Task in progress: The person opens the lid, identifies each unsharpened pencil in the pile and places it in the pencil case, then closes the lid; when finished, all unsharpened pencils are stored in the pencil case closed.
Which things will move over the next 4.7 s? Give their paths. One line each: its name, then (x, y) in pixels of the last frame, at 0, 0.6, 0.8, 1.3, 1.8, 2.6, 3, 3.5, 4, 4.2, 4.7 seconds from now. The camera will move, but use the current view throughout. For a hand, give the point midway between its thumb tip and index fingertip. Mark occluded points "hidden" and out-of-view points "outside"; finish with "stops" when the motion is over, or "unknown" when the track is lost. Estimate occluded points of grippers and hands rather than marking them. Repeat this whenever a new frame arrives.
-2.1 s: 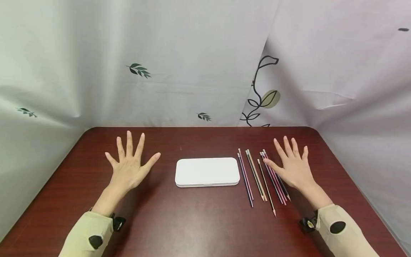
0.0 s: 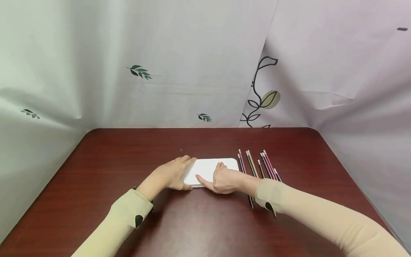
white hinged pencil case: (207, 173) (206, 171) (206, 172) (207, 167) (207, 162) stops
blue striped unsharpened pencil: (245, 180) (245, 180) (245, 180) (245, 180) (245, 180) (245, 180) (245, 180) (245, 180) (244, 183) (245, 176) (237, 149)
left hand: (190, 175) (186, 173) (179, 170) (177, 169) (176, 173) (179, 177) stops
right hand: (202, 181) (204, 180) (210, 175) (212, 154) (212, 138) (227, 136) (239, 161) (239, 173) (239, 176) (240, 169) (235, 143)

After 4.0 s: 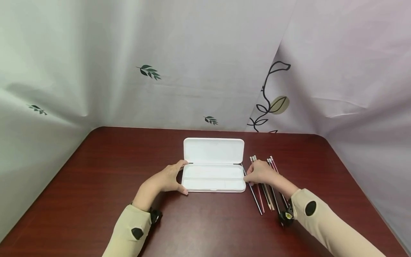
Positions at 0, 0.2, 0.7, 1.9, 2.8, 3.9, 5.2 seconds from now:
blue striped unsharpened pencil: (252, 188) (253, 182) (245, 154) (214, 174) stops
red striped unsharpened pencil: (258, 186) (258, 186) (258, 186) (258, 186) (258, 186) (258, 186) (255, 150)
right hand: (246, 181) (247, 174) (244, 147) (217, 177) (240, 171) (253, 183) (253, 154)

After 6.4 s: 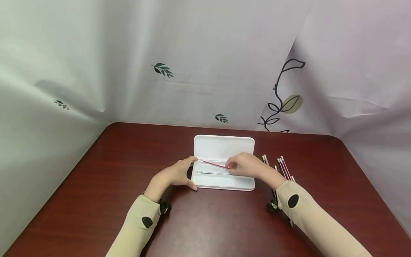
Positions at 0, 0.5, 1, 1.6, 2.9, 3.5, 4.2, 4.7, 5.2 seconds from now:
yellow unsharpened pencil: (274, 183) (274, 183) (274, 183) (274, 183) (271, 178) (262, 150) (233, 154) (224, 166) (223, 169)
right hand: (226, 171) (228, 172) (244, 168) (270, 175) (269, 176) (260, 149) (230, 155) (221, 168) (219, 171)

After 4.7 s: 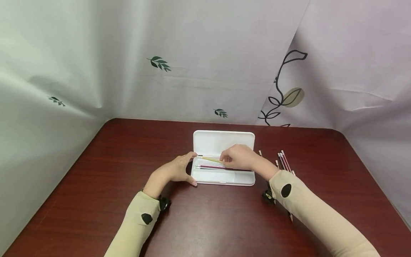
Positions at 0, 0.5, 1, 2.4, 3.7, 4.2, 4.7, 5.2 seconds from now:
black unsharpened pencil: (291, 183) (291, 183) (291, 183) (291, 183) (286, 176) (269, 154) (241, 144) (228, 155)
right hand: (220, 164) (219, 167) (221, 166) (287, 177) (284, 178) (270, 158) (242, 149) (231, 158)

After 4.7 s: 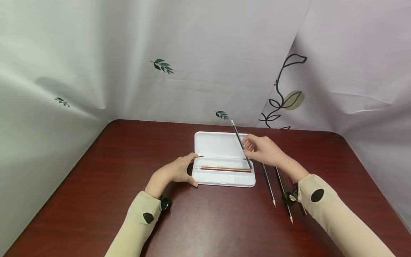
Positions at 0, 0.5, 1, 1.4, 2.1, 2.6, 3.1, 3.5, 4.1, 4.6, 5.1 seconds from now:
black unsharpened pencil: (241, 145) (229, 156) (224, 163) stops
pink striped unsharpened pencil: (295, 186) (295, 186) (295, 186) (295, 186) (295, 186) (295, 186) (295, 186) (290, 186) (290, 182) (285, 167) (259, 144)
right hand: (242, 150) (232, 159) (228, 166) (228, 166) (258, 170) (286, 181) (294, 186) (289, 188) (288, 186) (283, 170) (258, 149)

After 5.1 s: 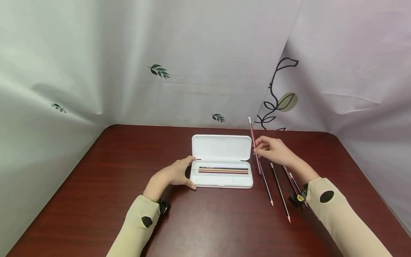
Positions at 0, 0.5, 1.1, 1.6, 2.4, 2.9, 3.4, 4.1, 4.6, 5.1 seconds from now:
pink striped unsharpened pencil: (255, 146) (233, 146) (221, 163) stops
pinkish-red unsharpened pencil: (292, 182) (292, 182) (292, 182) (292, 182) (292, 182) (292, 182) (292, 182) (290, 178) (283, 159) (251, 145)
right hand: (254, 150) (233, 152) (222, 166) (222, 167) (261, 173) (284, 173) (283, 170) (284, 169) (279, 147) (250, 138)

